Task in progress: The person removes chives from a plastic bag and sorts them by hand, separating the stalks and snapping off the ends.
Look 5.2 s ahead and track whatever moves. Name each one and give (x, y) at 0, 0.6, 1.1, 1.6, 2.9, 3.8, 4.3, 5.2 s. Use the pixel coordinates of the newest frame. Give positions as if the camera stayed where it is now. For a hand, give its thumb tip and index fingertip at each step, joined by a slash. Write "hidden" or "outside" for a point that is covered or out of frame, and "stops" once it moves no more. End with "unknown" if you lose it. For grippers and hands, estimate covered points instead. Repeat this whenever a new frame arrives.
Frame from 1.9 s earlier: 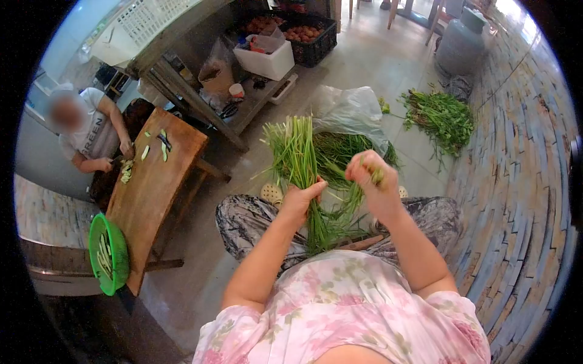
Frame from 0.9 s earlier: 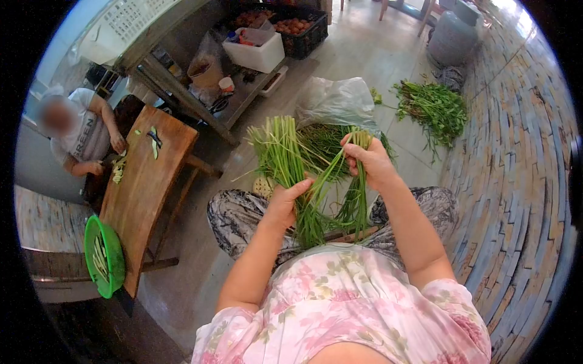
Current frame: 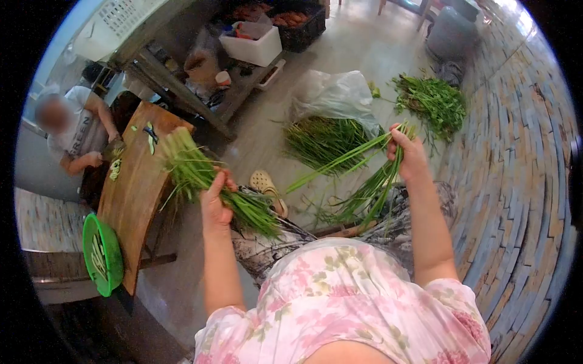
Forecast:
bunch of green chives: (219, 184) (296, 164) (299, 169) (307, 173) (236, 176) (248, 146) (234, 151) (282, 155)
bunch of green chives: (383, 177) (373, 171) (352, 185) (339, 178) (376, 184) (350, 192) (352, 183) (332, 186)
left hand: (222, 174)/(219, 170) (314, 177)/(314, 174) (318, 184)/(319, 179) (325, 189)/(325, 182) (248, 167)/(243, 163) (267, 140)/(262, 138) (251, 142)/(246, 139) (306, 165)/(306, 163)
right hand: (395, 132)/(394, 129) (365, 141)/(366, 127) (334, 159)/(333, 157) (325, 153)/(330, 146) (381, 145)/(380, 146) (334, 170)/(336, 171) (349, 182)/(352, 176) (309, 156)/(313, 160)

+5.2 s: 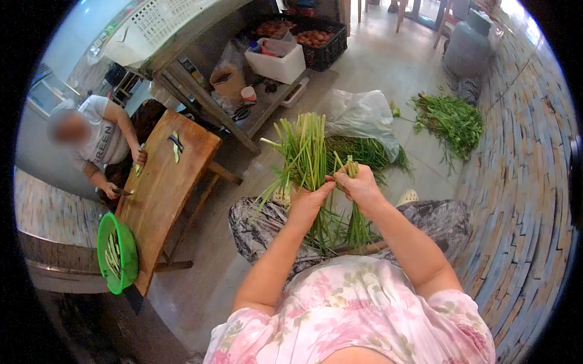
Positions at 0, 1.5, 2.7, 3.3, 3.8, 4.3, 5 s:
bunch of green chives: (310, 173) (307, 183) (303, 184) (258, 180) (326, 173) (302, 196) (320, 197)
bunch of green chives: (356, 204) (360, 211) (367, 191) (377, 184) (375, 196) (378, 195) (355, 202)
left hand: (332, 183)/(331, 181) (324, 190)/(322, 187) (314, 187)/(321, 187) (276, 180)/(271, 169) (347, 185)/(344, 178) (321, 201)/(317, 193) (337, 211)/(336, 202)
right hand: (335, 175)/(339, 178) (357, 210)/(360, 207) (367, 157)/(364, 158) (378, 149)/(377, 149) (349, 179)/(344, 165) (363, 174)/(361, 172) (339, 168)/(342, 169)

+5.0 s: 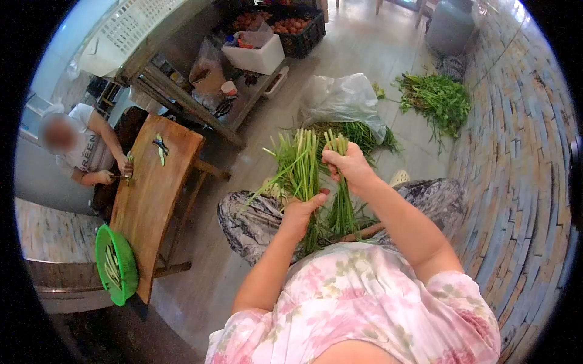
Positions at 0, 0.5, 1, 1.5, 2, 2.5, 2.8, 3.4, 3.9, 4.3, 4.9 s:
bunch of green chives: (305, 185) (275, 183) (279, 163) (301, 161) (296, 162) (297, 165) (266, 171) (301, 181) (291, 182) (297, 182) (280, 182)
bunch of green chives: (342, 187) (357, 179) (358, 186) (355, 187) (357, 193) (358, 194) (364, 194) (343, 180) (383, 162) (364, 180) (354, 184)
left hand: (324, 197)/(322, 188) (285, 180)/(286, 177) (300, 166)/(300, 158) (322, 166)/(321, 166) (317, 166)/(317, 166) (313, 172)/(302, 168) (285, 171)/(281, 166) (316, 193)/(315, 184) (302, 186)/(305, 186) (312, 188)/(312, 191) (280, 172)/(284, 172)
right hand: (322, 153)/(326, 154) (348, 141)/(350, 142) (340, 165)/(339, 163) (332, 163)/(336, 168) (329, 181)/(334, 180) (336, 181)/(337, 181) (344, 187)/(348, 187) (319, 154)/(325, 149) (368, 134)/(370, 134) (338, 158)/(340, 157) (355, 147)/(355, 150)

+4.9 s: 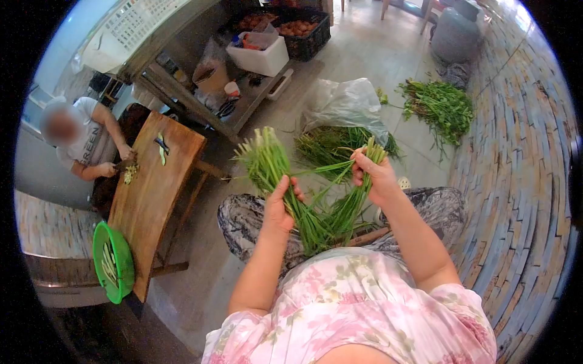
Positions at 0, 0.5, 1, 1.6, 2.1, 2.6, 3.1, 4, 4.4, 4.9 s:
bunch of green chives: (282, 187) (229, 190) (295, 170) (300, 185) (237, 189) (234, 186) (318, 164) (314, 189) (303, 184) (301, 188)
bunch of green chives: (357, 191) (369, 186) (351, 196) (354, 186) (369, 182) (373, 175) (363, 180) (356, 183) (358, 184) (369, 185)
left hand: (282, 176)/(287, 177) (232, 175)/(226, 168) (317, 170)/(314, 168) (319, 194)/(315, 185) (242, 176)/(241, 176) (247, 179)/(243, 175) (340, 173)/(339, 166) (335, 198)/(330, 203) (326, 186)/(325, 189) (322, 193)/(319, 192)
right hand: (360, 155)/(359, 157) (375, 147)/(371, 150) (334, 176)/(333, 178) (334, 154)/(334, 158) (375, 136)/(371, 137) (408, 138)/(400, 139) (377, 150)/(370, 152) (362, 149)/(358, 146) (369, 148)/(366, 145) (354, 149)/(355, 150)

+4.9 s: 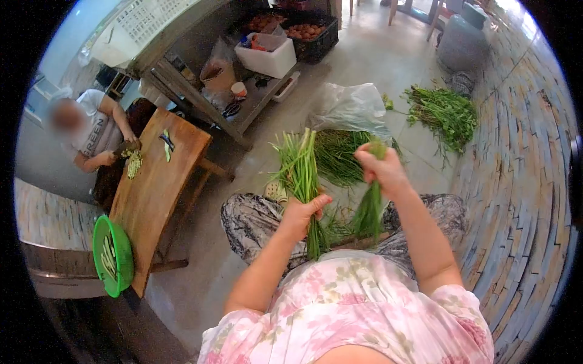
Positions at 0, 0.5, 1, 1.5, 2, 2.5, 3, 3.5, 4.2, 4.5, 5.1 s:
bunch of green chives: (305, 189) (306, 188) (286, 187) (310, 185) (251, 186) (271, 178) (307, 185) (312, 189) (295, 176) (304, 180) (305, 181)
bunch of green chives: (373, 189) (354, 191) (371, 187) (353, 193) (368, 189) (364, 188) (363, 188) (363, 188) (367, 188) (364, 188) (374, 177)
left hand: (326, 196)/(323, 194) (314, 191)/(317, 188) (301, 190)/(301, 187) (325, 194)/(322, 184) (251, 175)/(254, 174) (283, 182)/(286, 178) (325, 203)/(326, 195) (331, 204)/(329, 201) (313, 187)/(311, 183) (318, 187)/(318, 181) (317, 184)/(322, 185)
right hand: (359, 153)/(360, 154) (343, 153)/(344, 155) (380, 146)/(378, 135) (344, 158)/(343, 155) (386, 143)/(384, 148) (394, 139)/(389, 144) (383, 142)/(381, 145) (378, 143)/(377, 146) (362, 150)/(361, 154) (355, 153)/(356, 158) (383, 135)/(380, 138)

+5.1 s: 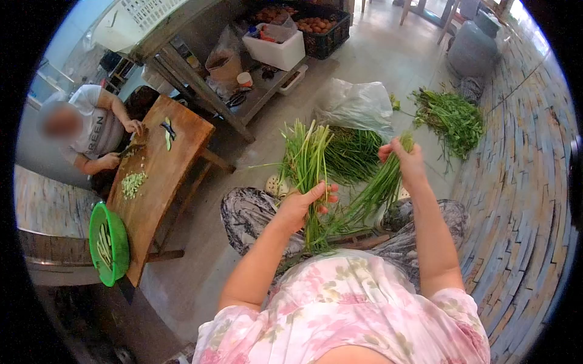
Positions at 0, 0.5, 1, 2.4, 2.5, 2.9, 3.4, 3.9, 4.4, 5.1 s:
bunch of green chives: (311, 180) (313, 182) (308, 188) (310, 188) (309, 187) (284, 184) (300, 172) (310, 175) (314, 181) (316, 181)
bunch of green chives: (381, 180) (365, 189) (382, 187) (362, 185) (364, 185) (397, 176) (335, 197) (337, 198) (340, 198) (345, 194)
left hand: (322, 184)/(327, 185) (326, 187)/(328, 184) (321, 193)/(319, 190) (322, 196)/(325, 190) (323, 193)/(324, 189) (294, 183)/(299, 187) (309, 182)/(298, 179) (312, 180)/(322, 171) (336, 197)/(328, 172) (327, 189)/(333, 175)
right hand: (393, 138)/(389, 141) (348, 163)/(351, 162) (380, 154)/(381, 157) (359, 143)/(360, 143) (364, 142)/(365, 143) (420, 135)/(417, 137) (321, 183)/(323, 159) (331, 163)/(330, 147) (333, 171)/(328, 140) (340, 160)/(333, 155)

